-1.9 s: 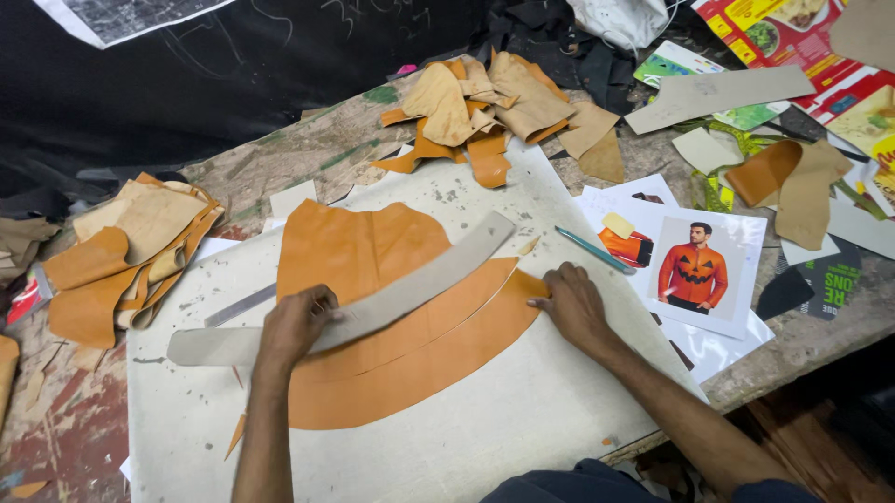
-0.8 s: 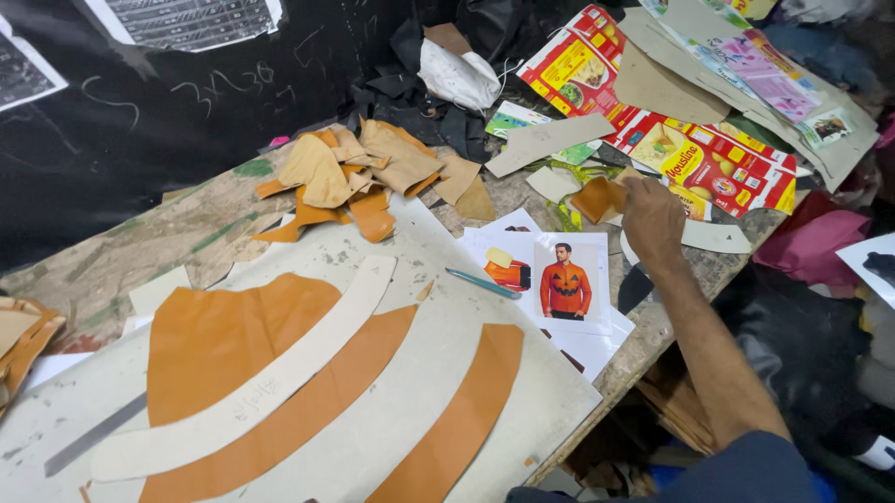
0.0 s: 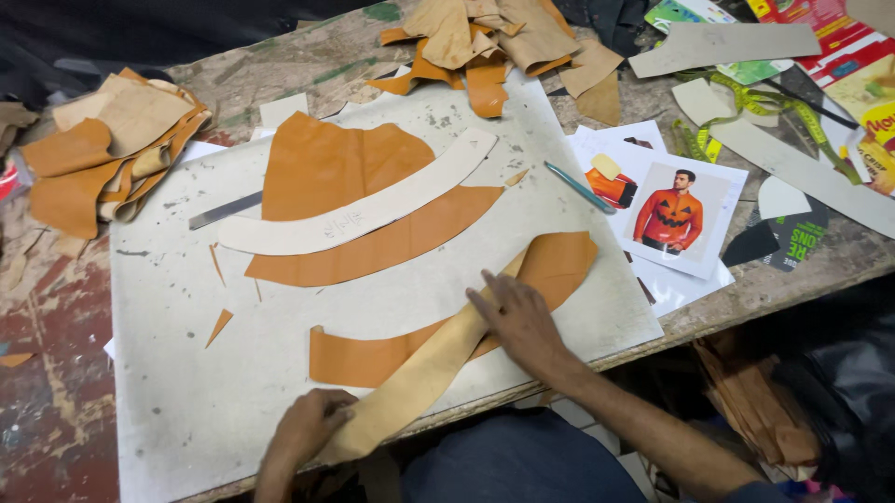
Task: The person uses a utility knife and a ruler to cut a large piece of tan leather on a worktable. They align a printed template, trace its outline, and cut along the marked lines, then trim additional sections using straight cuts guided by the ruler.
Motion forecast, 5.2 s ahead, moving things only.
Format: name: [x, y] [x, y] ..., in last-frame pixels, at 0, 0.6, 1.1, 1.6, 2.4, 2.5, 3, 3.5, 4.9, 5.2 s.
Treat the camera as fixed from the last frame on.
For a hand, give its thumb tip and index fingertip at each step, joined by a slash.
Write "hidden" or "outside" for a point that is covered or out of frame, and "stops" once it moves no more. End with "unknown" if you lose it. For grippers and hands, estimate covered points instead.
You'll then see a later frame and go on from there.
curved white cardboard template: [366, 214] [366, 214] [366, 214] [366, 214] [366, 214] [366, 214] [366, 214] [366, 214] [328, 205] [338, 209]
curved orange leather strip: [399, 355] [399, 355] [399, 355] [445, 319] [381, 333] [370, 340] hidden hidden hidden hidden
curved beige-backed leather strip: [441, 356] [442, 342] [454, 342] [450, 345] [432, 349] [430, 354] [432, 332] [347, 355] [59, 109] [59, 109]
left hand: [351, 413]/[352, 405] [329, 351]/[302, 331] [329, 349]/[317, 342] [312, 356]/[296, 343] [265, 340]/[264, 349] [265, 339]/[266, 348] [283, 350]/[280, 349] [273, 334]/[291, 343] [247, 248]/[217, 236] [253, 249]/[238, 248]
right hand: [490, 327]/[473, 290] [573, 310]/[556, 297] [587, 299]/[604, 265] [577, 275]/[584, 251] [551, 261]/[572, 253] [552, 263]/[571, 255] [525, 241]/[541, 229] [334, 318]/[345, 283] [339, 219]/[331, 175] [396, 253]/[406, 236]

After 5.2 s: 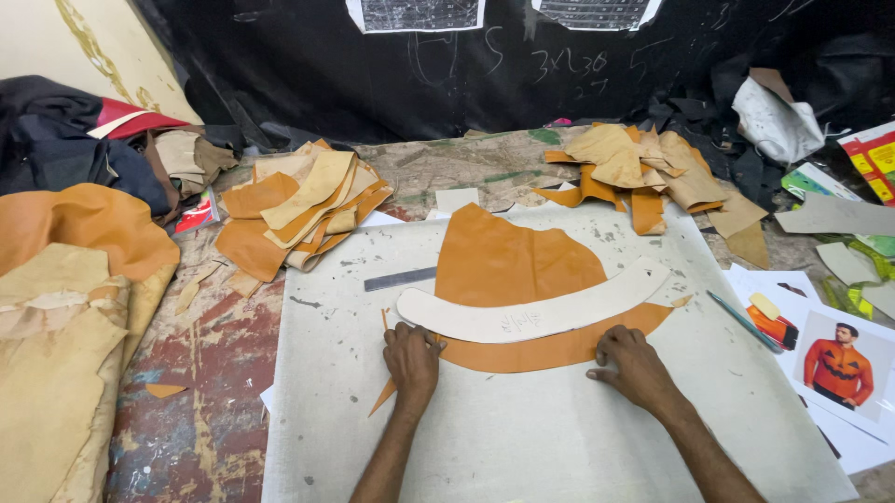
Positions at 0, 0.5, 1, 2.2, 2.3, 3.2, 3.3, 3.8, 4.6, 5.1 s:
curved white cardboard template: [531, 320] [533, 326] [730, 296] [809, 243] stops
large tan leather piece: [515, 272] [512, 276] [517, 301] [491, 416] [505, 407] [491, 414] [491, 409] [519, 392] [566, 424] [563, 427]
left hand: [443, 347]/[429, 343] [429, 342]/[424, 328] [421, 344]/[410, 334] [398, 428]/[369, 399] [438, 419]/[396, 397] outside outside [496, 498]/[488, 495] [409, 433]/[385, 437] [398, 450]/[392, 458]
right hand: [594, 375]/[604, 360] [593, 345]/[584, 299] [792, 346]/[791, 324] outside outside [496, 310]/[489, 276] [492, 315]/[486, 280] [537, 292]/[537, 282] [681, 468]/[661, 421] [677, 467]/[662, 429]

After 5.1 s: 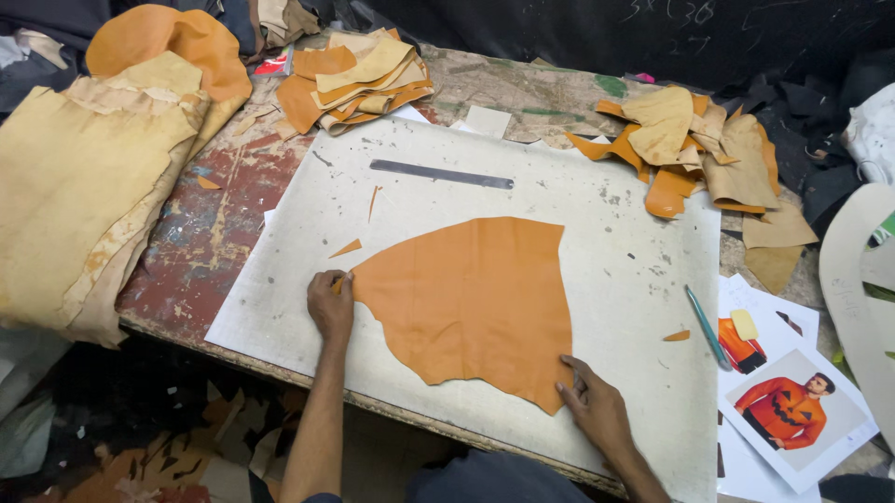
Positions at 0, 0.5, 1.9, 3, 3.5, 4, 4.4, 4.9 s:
steel ruler: [442, 173] [442, 173] [472, 240] [445, 244] [466, 293] [538, 299] [568, 306] [568, 309]
left hand: [351, 274]/[345, 279] [344, 274]/[340, 270] [399, 237]/[402, 223] [372, 263]/[374, 255] [436, 291]/[415, 263] [540, 309]/[552, 272] [568, 313]/[562, 252] [570, 314]/[577, 248]
right hand: [561, 386]/[568, 356] [574, 327]/[579, 313] [532, 250]/[532, 235] [506, 229]/[504, 222] [535, 316]/[539, 317] [573, 366]/[583, 343] [588, 406]/[594, 384] [590, 421]/[591, 405]

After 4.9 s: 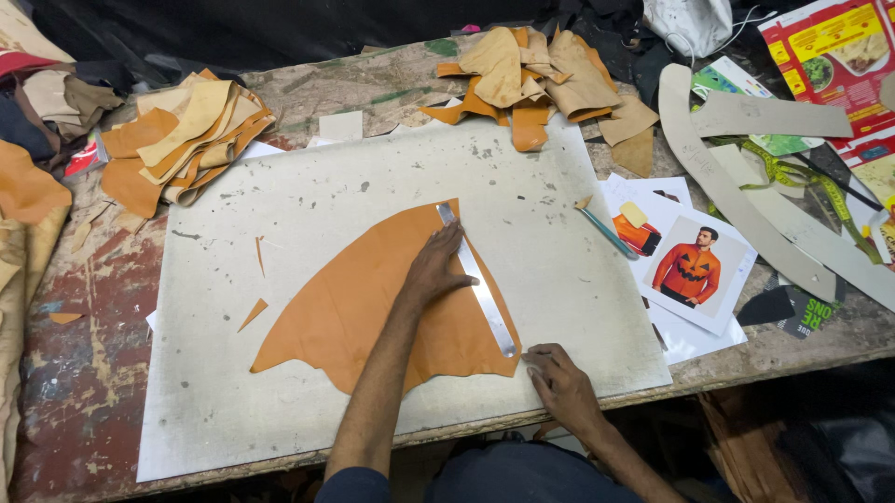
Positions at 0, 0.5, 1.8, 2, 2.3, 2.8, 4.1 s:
steel ruler: [478, 281] [484, 281] [483, 276] [484, 276] [480, 275] [488, 277] [441, 288]
teal utility knife: [607, 232] [607, 232] hidden hidden [498, 289] hidden [488, 374]
left hand: [478, 287]/[458, 224] [485, 286]/[456, 223] [485, 302]/[452, 220] [485, 302]/[453, 220] [489, 305]/[452, 220] [489, 301]/[466, 223] [448, 301]/[423, 236]
right hand: [533, 375]/[528, 360] [617, 283]/[617, 257] [454, 212]/[459, 204] [455, 211]/[457, 199] [494, 278]/[491, 268] [542, 325]/[533, 315] [477, 379]/[482, 353]

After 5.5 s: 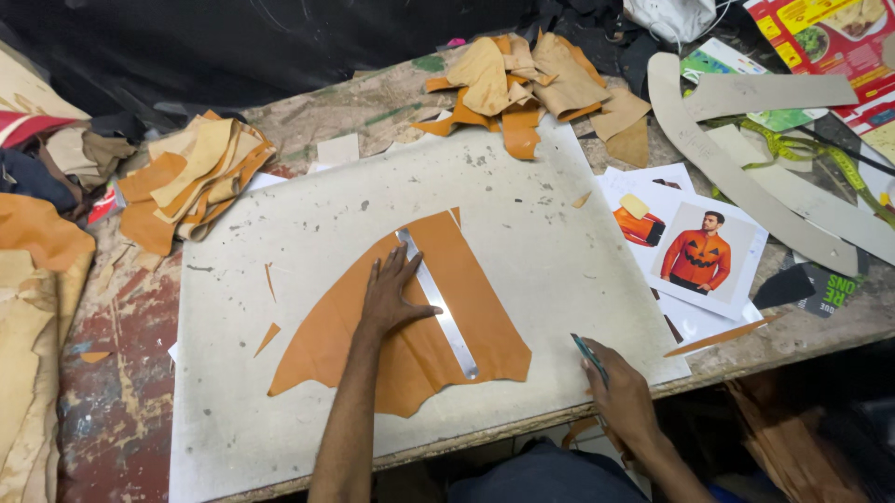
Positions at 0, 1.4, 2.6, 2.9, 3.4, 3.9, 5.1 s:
steel ruler: [436, 303] [396, 302] [398, 291] [394, 291] [393, 289] [381, 288] [397, 295]
teal utility knife: [592, 358] [588, 338] [587, 328] [588, 331] [534, 307] hidden [519, 420]
left hand: [441, 318]/[419, 252] [437, 313]/[414, 249] [441, 310]/[411, 243] [440, 310]/[408, 243] [441, 311]/[406, 242] [438, 311]/[401, 243] [437, 316]/[414, 255]
right hand: [587, 362]/[588, 340] [586, 351]/[598, 332] [587, 342]/[600, 324] [587, 344]/[601, 325] [537, 319]/[538, 324] [419, 238]/[427, 237] [535, 439]/[538, 429]

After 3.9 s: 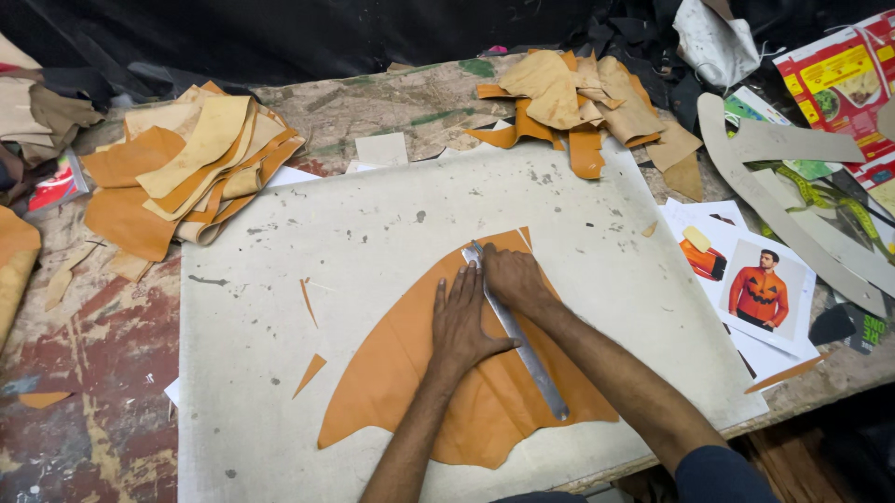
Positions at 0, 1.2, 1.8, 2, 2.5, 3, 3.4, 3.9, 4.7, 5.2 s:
steel ruler: [515, 333] [530, 340] [510, 357] [510, 357] [510, 357] [510, 357] [510, 357] [510, 357] [443, 366] [343, 377]
teal utility knife: hidden [598, 467] [649, 389] [643, 380] [709, 308] [531, 217] [629, 209] [628, 253] stops
rectangular leather piece: hidden hidden [555, 320] [555, 320] [555, 320] [555, 320] [545, 316] [595, 295] [502, 352] [498, 340]
left hand: [520, 348]/[476, 268] [516, 353]/[489, 282] [566, 379]/[552, 328] [575, 401]/[559, 329] [558, 413]/[531, 332] [479, 255]/[436, 215] [480, 256]/[466, 235] [573, 233]/[572, 227] [426, 320]/[405, 290] [489, 338]/[469, 283]
right hand: [488, 262]/[495, 261] [615, 487]/[615, 476] [606, 419]/[586, 409] [596, 412]/[576, 396] [668, 340]/[655, 335] [490, 241]/[476, 238] [586, 223]/[575, 215] [573, 320]/[582, 277] [505, 395]/[484, 356] [493, 375]/[476, 341]

